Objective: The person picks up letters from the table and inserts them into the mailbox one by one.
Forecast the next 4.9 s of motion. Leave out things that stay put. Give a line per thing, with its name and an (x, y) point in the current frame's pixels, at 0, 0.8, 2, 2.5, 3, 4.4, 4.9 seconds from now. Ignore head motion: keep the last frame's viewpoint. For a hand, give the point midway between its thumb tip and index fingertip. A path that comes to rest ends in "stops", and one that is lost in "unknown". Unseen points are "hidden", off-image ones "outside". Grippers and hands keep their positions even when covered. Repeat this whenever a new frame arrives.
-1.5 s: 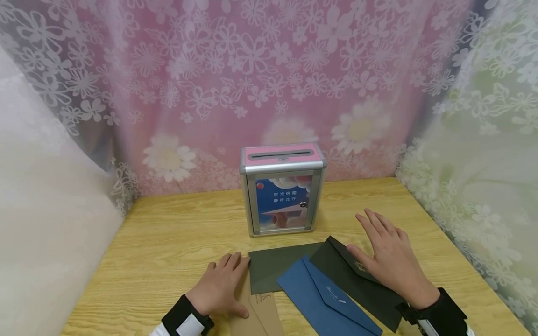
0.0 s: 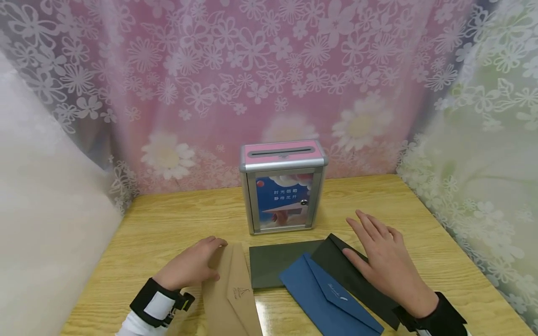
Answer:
brown kraft envelope: (230, 293) (247, 263) (299, 219) (301, 200) (296, 172) (285, 105) (287, 124)
left hand: (228, 259) (246, 218) (278, 199) (280, 220) (279, 193) (270, 127) (273, 142)
right hand: (350, 236) (320, 243) (326, 228) (327, 212) (320, 192) (309, 124) (316, 98)

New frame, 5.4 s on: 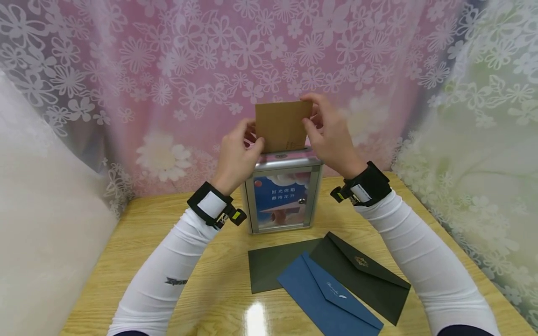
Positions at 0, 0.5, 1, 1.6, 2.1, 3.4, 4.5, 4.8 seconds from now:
brown kraft envelope: (283, 132) (280, 139) (281, 146) hidden hidden hidden hidden hidden
left hand: (266, 132) (261, 131) (263, 144) (262, 148) (243, 167) (273, 259) (268, 263) (263, 256)
right hand: (306, 109) (302, 130) (300, 141) (306, 142) (334, 156) (339, 213) (342, 215) (342, 215)

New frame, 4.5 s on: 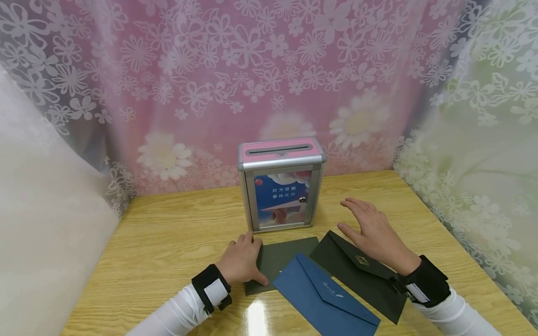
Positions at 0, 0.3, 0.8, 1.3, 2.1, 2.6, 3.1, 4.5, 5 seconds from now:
dark green envelope: (280, 259) (277, 258) (273, 251) (267, 241) (278, 223) (294, 216) (298, 213) (291, 195) (292, 186)
left hand: (269, 261) (263, 254) (252, 242) (244, 239) (249, 228) (261, 224) (268, 220) (272, 215) (274, 203)

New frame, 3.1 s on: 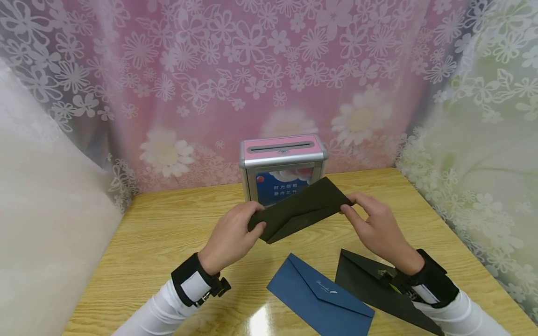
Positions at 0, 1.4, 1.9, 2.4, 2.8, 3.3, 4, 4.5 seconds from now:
dark green envelope: (299, 210) (292, 193) (293, 184) (295, 147) (291, 111) (289, 93) (283, 115) (277, 125)
left hand: (269, 218) (273, 212) (275, 200) (276, 162) (270, 134) (268, 115) (263, 122) (253, 103)

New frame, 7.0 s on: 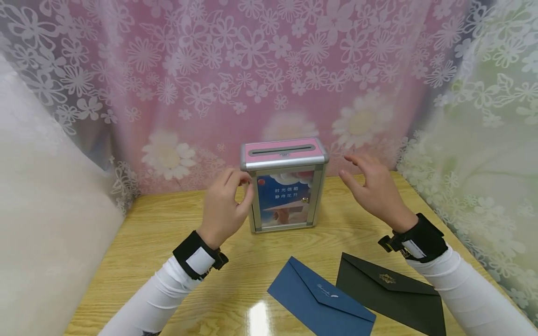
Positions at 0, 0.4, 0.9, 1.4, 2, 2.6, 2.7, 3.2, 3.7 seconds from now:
blue envelope: (320, 300) (320, 300) (320, 300) (323, 303) (315, 303) (311, 302) (310, 301) (303, 296) (306, 287)
left hand: (256, 184) (277, 219) (302, 259) (309, 283) (302, 284) (298, 283) (297, 278) (279, 265) (274, 257)
right hand: (345, 164) (343, 183) (340, 201) (343, 212) (346, 212) (347, 212) (347, 213) (348, 214) (345, 221)

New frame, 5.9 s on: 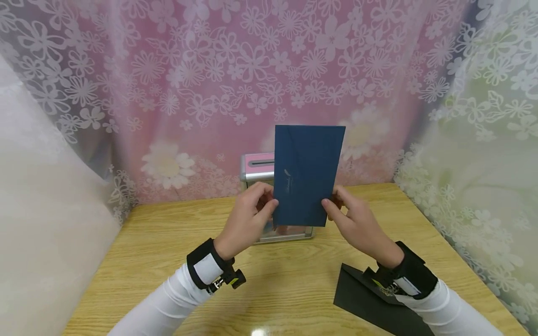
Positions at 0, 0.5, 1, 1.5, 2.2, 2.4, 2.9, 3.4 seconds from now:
blue envelope: (305, 175) (299, 126) (290, 113) (286, 123) (283, 130) (282, 133) (285, 138) (283, 143)
left hand: (281, 200) (275, 159) (268, 145) unknown
right hand: (327, 203) (320, 152) (312, 136) (307, 143) (304, 151) (305, 147) (313, 112) (306, 128)

